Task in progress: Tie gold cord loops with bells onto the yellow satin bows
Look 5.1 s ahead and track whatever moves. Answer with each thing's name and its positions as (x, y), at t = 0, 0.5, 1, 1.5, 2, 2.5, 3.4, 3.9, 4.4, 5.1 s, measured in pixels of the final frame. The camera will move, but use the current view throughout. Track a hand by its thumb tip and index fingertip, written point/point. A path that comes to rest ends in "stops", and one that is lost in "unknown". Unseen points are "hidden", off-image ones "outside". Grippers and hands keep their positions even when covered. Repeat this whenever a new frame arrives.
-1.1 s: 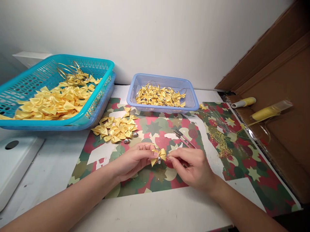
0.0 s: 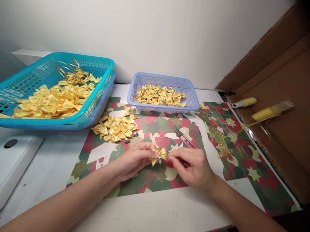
yellow satin bow with bell and gold cord: (159, 155) (159, 156) (159, 156) (159, 156) (159, 155) (160, 160) (155, 152) (152, 156) (151, 151) (152, 148)
left hand: (162, 154)/(155, 158) (162, 155)/(155, 158) (162, 155)/(154, 158) (162, 156)/(154, 158) (162, 155)/(155, 158) (162, 162)/(152, 161) (160, 158)/(148, 157) (158, 156)/(150, 154) (158, 154)/(144, 153) (156, 152)/(143, 150)
right hand: (174, 157)/(169, 164) (173, 157)/(168, 165) (175, 155)/(168, 163) (175, 155)/(166, 161) (165, 153)/(164, 160) (165, 161)/(163, 165) (158, 151)/(155, 148) (161, 155)/(157, 159) (182, 176)/(175, 168) unknown

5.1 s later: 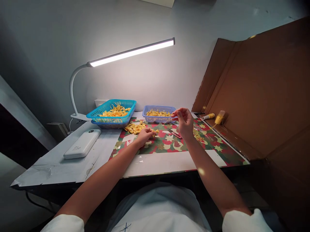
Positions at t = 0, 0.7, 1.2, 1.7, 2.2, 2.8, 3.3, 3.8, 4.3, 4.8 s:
left hand: (157, 133)/(151, 134) (157, 134)/(152, 134) (157, 135)/(152, 131) (157, 139)/(157, 135) (157, 137)/(156, 135) (158, 134)/(156, 131) stops
right hand: (177, 111)/(177, 112) (183, 106)/(182, 107) (180, 114)/(181, 113) (162, 135)/(160, 135) (160, 139)/(160, 141) (161, 139)/(160, 141) (161, 139)/(160, 141) (161, 138)/(160, 141) (160, 138)/(159, 139) (159, 136)/(159, 138)

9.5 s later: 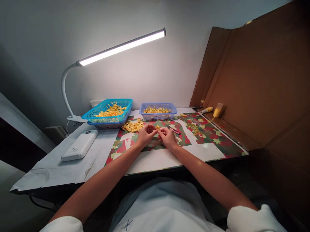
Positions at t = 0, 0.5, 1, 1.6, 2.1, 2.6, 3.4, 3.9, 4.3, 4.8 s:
left hand: (159, 131)/(155, 130) (158, 130)/(156, 131) (158, 131)/(156, 133) (158, 132)/(154, 135) (157, 132)/(154, 135) (156, 131)/(152, 134) stops
right hand: (157, 131)/(159, 133) (157, 131)/(157, 132) (157, 132)/(157, 134) (158, 132)/(159, 135) (156, 133)/(159, 132) (165, 130)/(165, 132) (157, 130)/(156, 131) (158, 129)/(157, 131) (161, 125)/(161, 127) (167, 121)/(167, 123)

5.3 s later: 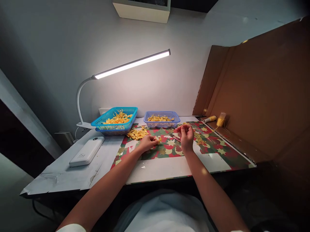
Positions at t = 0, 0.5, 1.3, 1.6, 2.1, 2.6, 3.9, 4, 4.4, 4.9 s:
right hand: (182, 126)/(182, 127) (167, 134)/(169, 134) (159, 140)/(161, 140) (161, 138)/(164, 140) (160, 138)/(164, 140) (173, 130)/(174, 129) (174, 116)/(174, 117) (174, 116)/(173, 117) (161, 133)/(162, 131) (158, 141)/(159, 142)

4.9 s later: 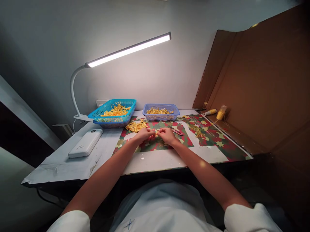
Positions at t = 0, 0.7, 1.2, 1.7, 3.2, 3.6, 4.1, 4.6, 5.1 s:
yellow satin bow with bell and gold cord: (156, 133) (155, 133) (154, 136) (156, 138) (151, 137) stops
left hand: (156, 135)/(153, 137) (154, 134)/(151, 136) (154, 137)/(150, 137) (154, 138)/(151, 140) (155, 128)/(154, 133) (151, 127)/(152, 130) (149, 129)/(150, 133) (154, 129)/(151, 135) (151, 130)/(150, 135)
right hand: (157, 133)/(158, 135) (165, 126)/(164, 125) (169, 113)/(168, 113) (161, 113)/(159, 113) (155, 124)/(156, 126) (153, 127)/(150, 128) (152, 130)/(149, 128) (152, 132)/(152, 134) (150, 132)/(150, 133)

